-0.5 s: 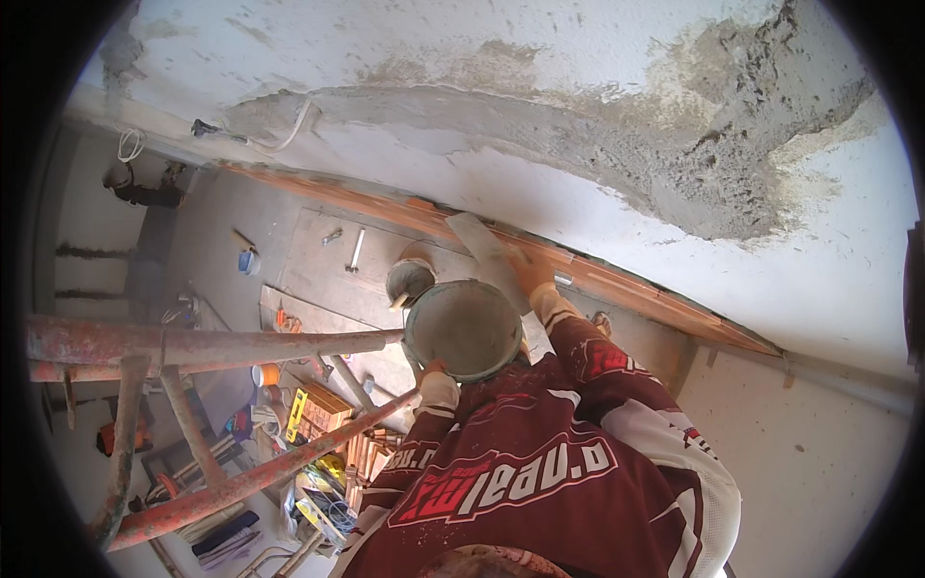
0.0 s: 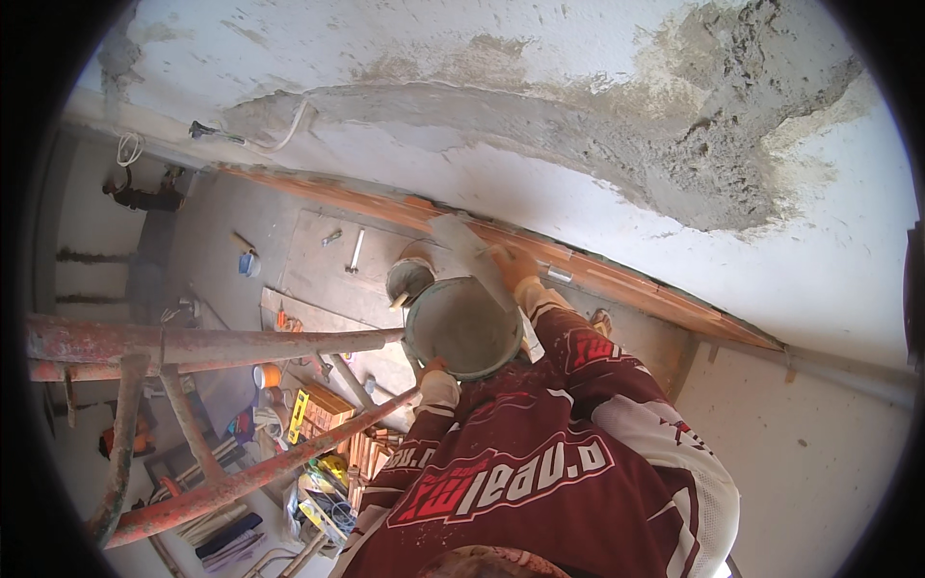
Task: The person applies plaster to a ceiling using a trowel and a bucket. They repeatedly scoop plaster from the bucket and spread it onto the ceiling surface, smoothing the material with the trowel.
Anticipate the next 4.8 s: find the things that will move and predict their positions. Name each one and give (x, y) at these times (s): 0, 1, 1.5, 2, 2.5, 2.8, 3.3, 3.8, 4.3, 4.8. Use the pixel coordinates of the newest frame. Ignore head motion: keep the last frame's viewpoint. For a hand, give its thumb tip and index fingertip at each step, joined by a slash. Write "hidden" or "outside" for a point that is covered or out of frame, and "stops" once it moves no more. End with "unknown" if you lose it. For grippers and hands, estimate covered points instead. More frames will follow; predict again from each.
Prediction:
green plaster bucket: (462, 329) (476, 305) (482, 302) (473, 285) (459, 293) (461, 310) (463, 314) (469, 307) (470, 307) (458, 320)
rectangular plastering trowel: (476, 260) (504, 317) (511, 313) (514, 291) (496, 260) (501, 255) (521, 262) (565, 285) (588, 291) (497, 273)
left hand: (439, 358)/(443, 361) (449, 327)/(435, 331) (447, 321)/(434, 328) (448, 308)/(442, 310) (439, 316)/(437, 320) (435, 331)/(434, 334) (433, 336)/(436, 339) (446, 336)/(446, 340) (445, 333)/(448, 337) (436, 348)/(439, 352)
right hand: (498, 251)/(504, 245) (513, 305)/(521, 295) (527, 316)/(534, 302) (534, 300)/(544, 286) (515, 260)/(526, 248) (520, 249)/(528, 244) (544, 255)/(549, 255) (593, 274)/(590, 276) (616, 285)/(614, 292) (519, 273)/(527, 263)

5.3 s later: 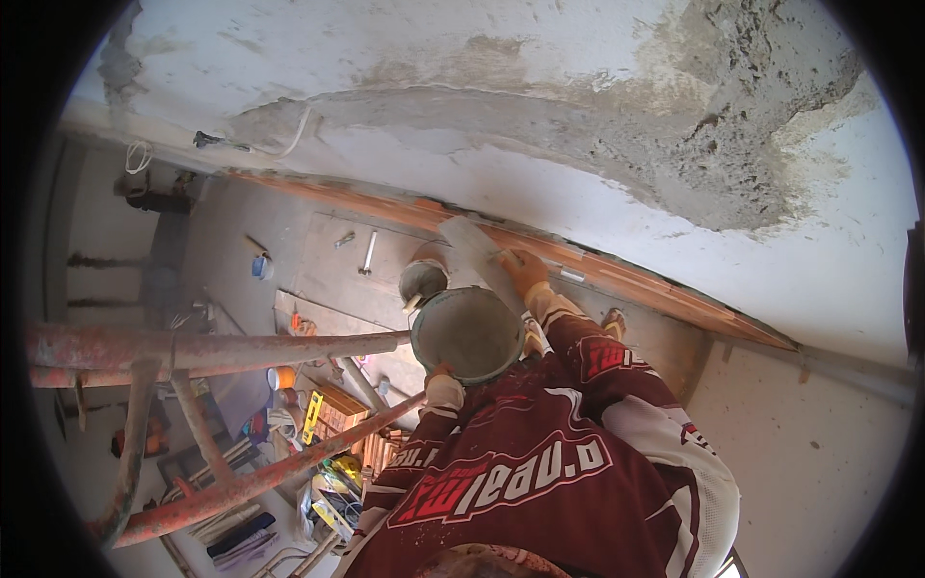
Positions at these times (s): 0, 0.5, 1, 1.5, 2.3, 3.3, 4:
green plaster bucket: (467, 335) (471, 333) (466, 339) (477, 326) (496, 313) (477, 298) (468, 327)
rectangular plastering trowel: (483, 262) (514, 272) (477, 263) (542, 274) (520, 314) (514, 272) (502, 261)
left hand: (449, 367)/(450, 372) (448, 363)/(451, 367) (442, 369)/(448, 370) (456, 361)/(451, 363) (466, 334)/(451, 339) (452, 328)/(449, 335) (441, 352)/(444, 355)
right hand: (502, 258)/(511, 250) (537, 270)/(545, 266) (500, 257)/(508, 252) (575, 276)/(578, 275) (530, 311)/(541, 301) (529, 276)/(540, 259) (523, 248)/(531, 243)

